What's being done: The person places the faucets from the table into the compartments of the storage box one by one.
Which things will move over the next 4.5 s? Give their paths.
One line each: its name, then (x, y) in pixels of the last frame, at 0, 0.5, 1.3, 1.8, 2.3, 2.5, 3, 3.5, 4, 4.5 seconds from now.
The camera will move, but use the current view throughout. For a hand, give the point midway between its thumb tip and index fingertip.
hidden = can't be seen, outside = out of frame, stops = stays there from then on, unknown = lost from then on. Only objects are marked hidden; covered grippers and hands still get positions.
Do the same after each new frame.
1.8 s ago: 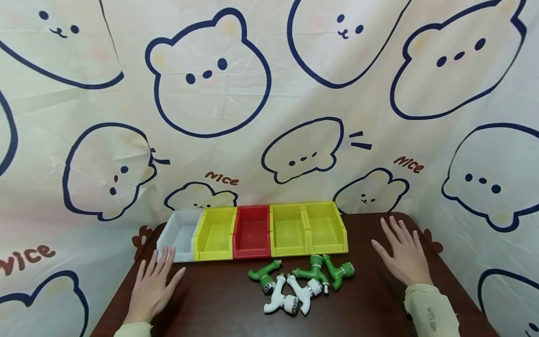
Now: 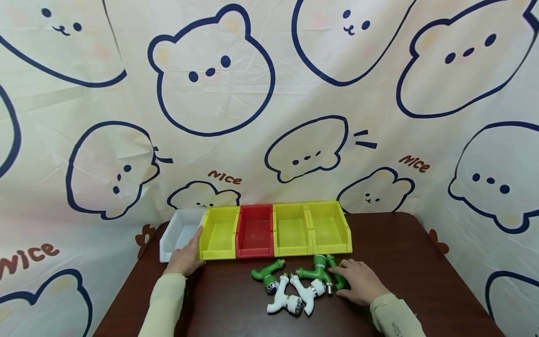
green faucet: (339, 275) (337, 261) (327, 227) (323, 228) (323, 229) stops
right hand: (326, 284) (326, 267) (318, 231) (317, 228) (315, 231) stops

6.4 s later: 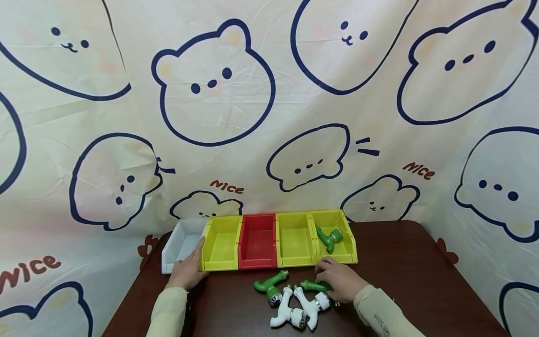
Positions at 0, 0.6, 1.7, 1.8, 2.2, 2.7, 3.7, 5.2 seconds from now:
green faucet with metal tip: (320, 286) (320, 284) (314, 246) (311, 243) (304, 233) (298, 228) (290, 232) (288, 236)
right hand: (314, 290) (315, 289) (307, 250) (305, 247) (297, 237) (291, 231) (283, 233) (283, 239)

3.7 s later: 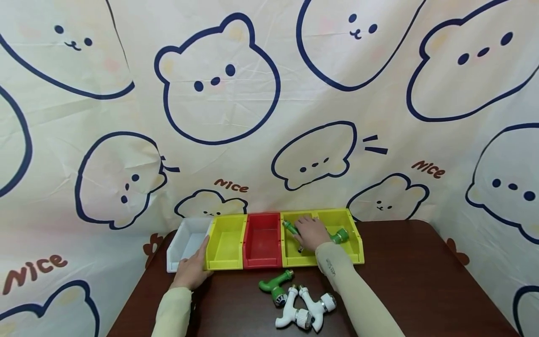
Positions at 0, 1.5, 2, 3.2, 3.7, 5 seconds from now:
green faucet with metal tip: (295, 231) (293, 236) (293, 235) (292, 238) (293, 238) (299, 242)
right hand: (288, 232) (288, 239) (287, 239) (287, 242) (287, 242) (341, 220)

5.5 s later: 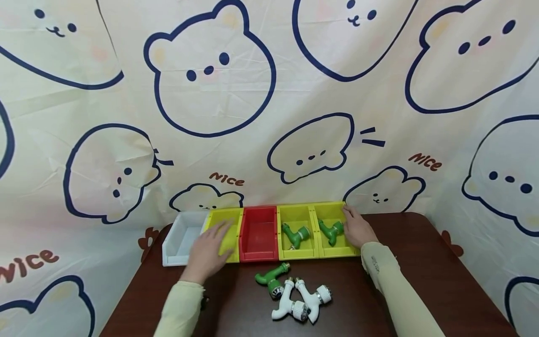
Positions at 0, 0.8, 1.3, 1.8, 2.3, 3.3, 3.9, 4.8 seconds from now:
white faucet: (312, 300) (315, 301) (316, 300) (311, 278) (289, 249) (264, 227) stops
left hand: (229, 236) (325, 311) (325, 313) (321, 288) (297, 256) (270, 232) (268, 235) (264, 231)

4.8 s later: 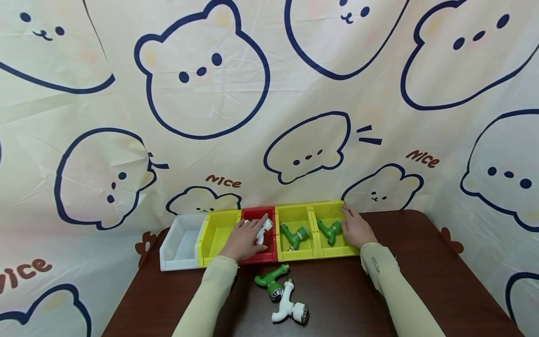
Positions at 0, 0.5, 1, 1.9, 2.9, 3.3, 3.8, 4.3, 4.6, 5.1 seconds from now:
left hand: (262, 233) (260, 234) (260, 235) (258, 238) (258, 241) (259, 241) (260, 240) (261, 244) (262, 241) (262, 238)

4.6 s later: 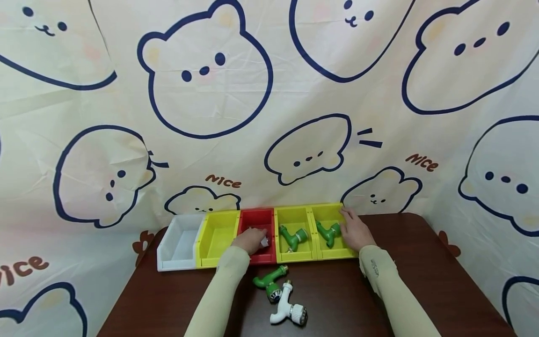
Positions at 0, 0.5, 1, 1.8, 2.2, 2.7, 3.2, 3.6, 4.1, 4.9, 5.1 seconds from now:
white faucet: (287, 309) (287, 309) (287, 309) (287, 309) (287, 309) (287, 309) (291, 310) (292, 308) (289, 283) (250, 239) (240, 234)
left hand: (261, 242) (261, 239) (261, 239) (262, 238) (274, 251) (296, 310) (296, 316) (299, 315) (293, 292) (257, 246) (247, 239)

